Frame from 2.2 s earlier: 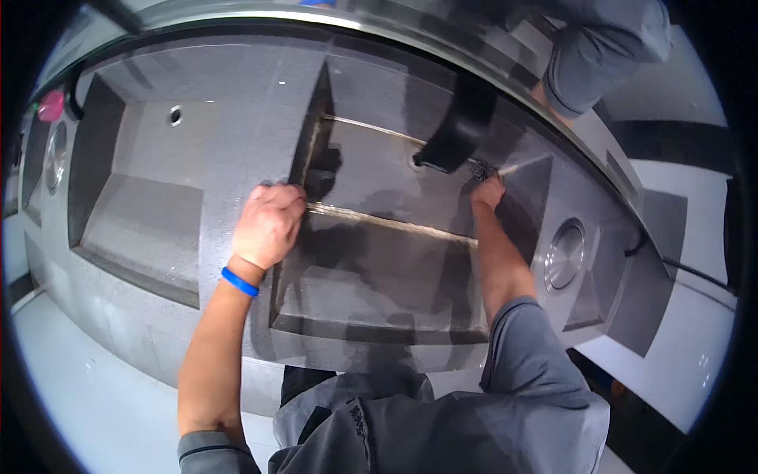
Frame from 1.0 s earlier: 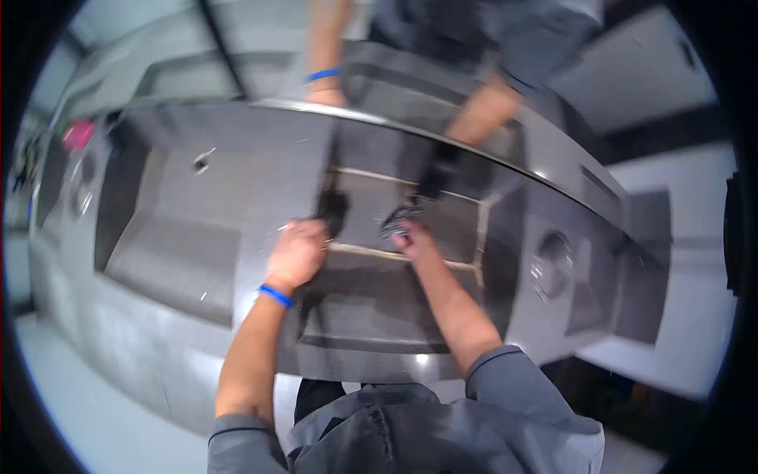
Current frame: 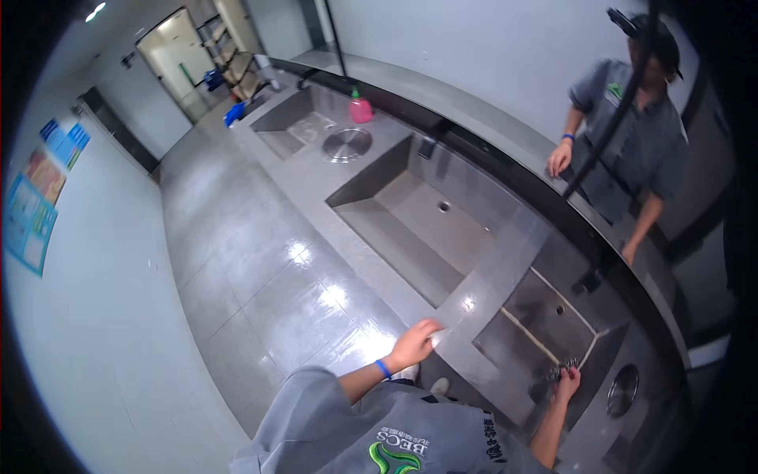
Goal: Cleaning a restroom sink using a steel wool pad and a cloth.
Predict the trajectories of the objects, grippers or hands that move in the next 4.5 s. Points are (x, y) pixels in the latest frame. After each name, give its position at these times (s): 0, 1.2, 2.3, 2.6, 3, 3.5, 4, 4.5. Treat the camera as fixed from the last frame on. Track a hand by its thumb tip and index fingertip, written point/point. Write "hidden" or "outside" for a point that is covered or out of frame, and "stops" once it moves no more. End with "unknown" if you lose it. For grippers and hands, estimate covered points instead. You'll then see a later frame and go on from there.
steel wool pad: (563, 370) (531, 244) (308, 126) (317, 128) (321, 114) (272, 93) (257, 108) (256, 117)
left hand: (431, 342)/(441, 328) (270, 359)/(271, 360) (216, 280)/(217, 280) (231, 300)/(233, 304) (196, 245)/(197, 251) (204, 187)/(205, 188) (233, 117)/(237, 119) (240, 116)/(237, 111)
right hand: (562, 371)/(569, 367) (532, 243)/(539, 236) (311, 129)/(311, 120) (318, 131)/(319, 122) (320, 119)/(323, 112) (272, 96)/(274, 89) (256, 111)/(259, 106) (253, 119)/(258, 116)

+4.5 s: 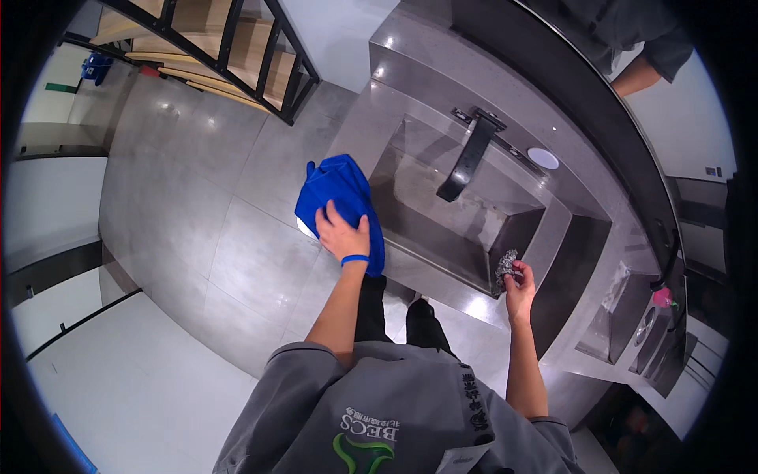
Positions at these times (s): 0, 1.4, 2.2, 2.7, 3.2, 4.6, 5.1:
steel wool pad: (507, 265) (463, 234) (488, 241) (450, 222) (479, 214) (414, 201) (397, 190)
blue cloth: (339, 204) (328, 184) stops
left hand: (366, 219)/(335, 201) (425, 184)/(438, 185) (361, 186)/(360, 162) stops
right hand: (507, 277)/(514, 263) (464, 245)/(469, 232) (485, 238)/(487, 234) (457, 229)/(459, 221) (495, 213)/(498, 211) (417, 208)/(407, 203) (399, 203)/(391, 197)

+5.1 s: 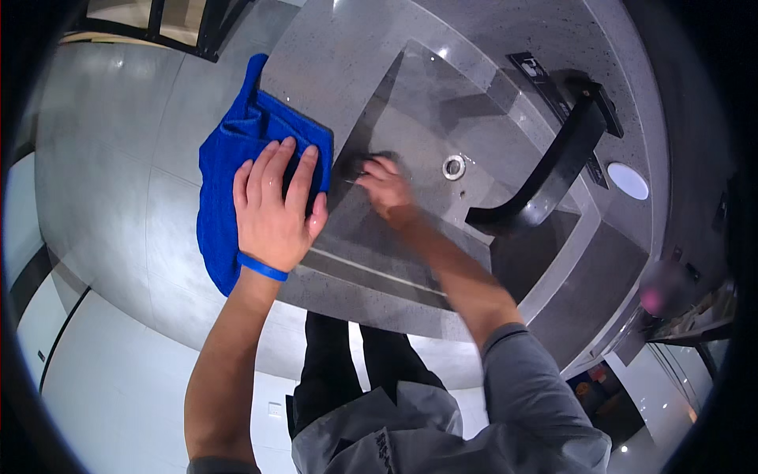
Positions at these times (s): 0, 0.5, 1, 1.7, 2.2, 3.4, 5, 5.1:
steel wool pad: (371, 166) (449, 181) (460, 164) (451, 202) (456, 165) (473, 220) (466, 182) (465, 173)
right hand: (373, 185)/(361, 178) (459, 198)/(458, 194) (465, 179)/(460, 168) (468, 214)/(465, 201) (469, 188)/(447, 168) (478, 208)/(481, 202) (473, 189)/(470, 176) (478, 187)/(477, 172)

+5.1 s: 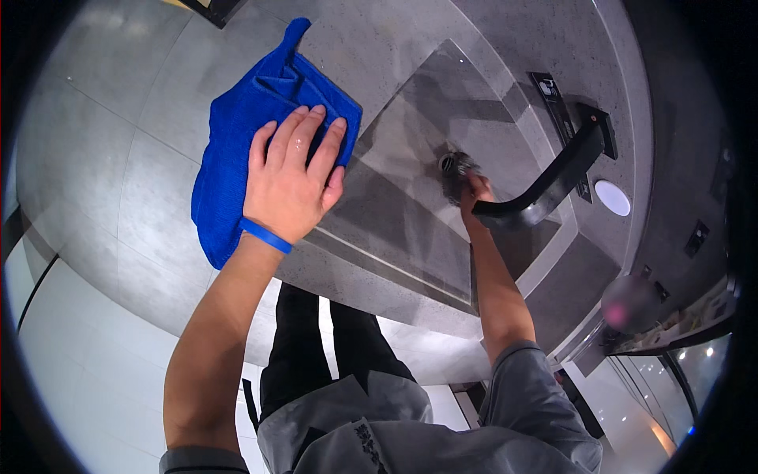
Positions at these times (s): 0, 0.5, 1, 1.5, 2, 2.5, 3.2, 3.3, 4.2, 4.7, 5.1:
steel wool pad: (458, 172) (377, 130) (420, 103) (419, 130) (435, 144) (424, 186) (552, 273) (561, 278) (646, 345) (589, 292) (562, 265)
left hand: (332, 168)/(341, 120) (334, 170)/(343, 124) (338, 172)/(344, 127) (331, 171)/(337, 126) (334, 176)/(341, 126) (327, 178)/(332, 133) (246, 182)/(258, 121) (243, 191)/(249, 133) (213, 243)/(201, 201) (213, 249)/(194, 212) (219, 259)/(192, 226)
right hand: (469, 186)/(470, 172) (372, 136)/(368, 119) (421, 97)/(423, 95) (434, 139)/(440, 133) (438, 157)/(441, 150) (422, 209)/(419, 196) (540, 286)/(551, 275) (550, 292)/(559, 283) (643, 353)/(655, 340) (584, 302)/(597, 295) (562, 277)/(571, 265)

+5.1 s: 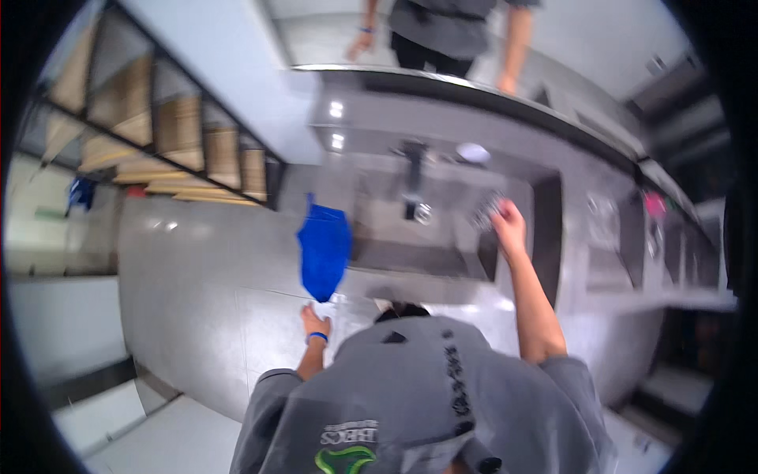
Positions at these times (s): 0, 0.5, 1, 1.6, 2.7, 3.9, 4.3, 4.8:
steel wool pad: (487, 211) (498, 224) (491, 214) (499, 235) (525, 242) (649, 309) (637, 379) (630, 406)
blue cloth: (323, 250) (323, 250) (323, 250) (323, 250) (336, 234) (572, 280) (642, 326) (675, 302)
left hand: (328, 318)/(309, 303) (340, 308)/(321, 297) (345, 317)/(324, 310) (342, 308)/(323, 300) (336, 274)/(315, 258) (552, 295)/(545, 246) (640, 312)/(644, 300) (679, 279)/(678, 278)
right hand: (493, 216)/(495, 207) (502, 225)/(506, 219) (498, 213)/(501, 205) (504, 233)/(508, 225) (534, 246)/(538, 237) (651, 317)/(652, 310) (638, 388)/(637, 383) (631, 412)/(629, 413)

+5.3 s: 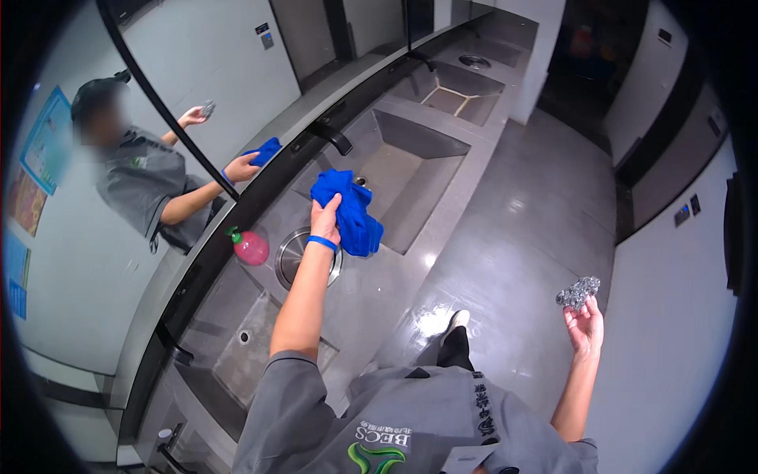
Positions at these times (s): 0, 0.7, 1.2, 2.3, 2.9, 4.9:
steel wool pad: (578, 293) (512, 139) (486, 131) (464, 121) (458, 123) (558, 72)
blue cloth: (348, 211) (353, 191) (348, 187) (359, 188) (344, 209) (475, 23)
left hand: (341, 194)/(333, 182) (360, 174)/(348, 175) (358, 170)/(348, 172) (333, 187)/(341, 176) (328, 203)/(332, 197) (488, 14)/(480, 16)
right hand: (589, 296)/(588, 289) (524, 135)/(516, 129) (494, 125)/(487, 122) (470, 114)/(463, 112) (465, 119)/(463, 117) (562, 72)/(560, 71)

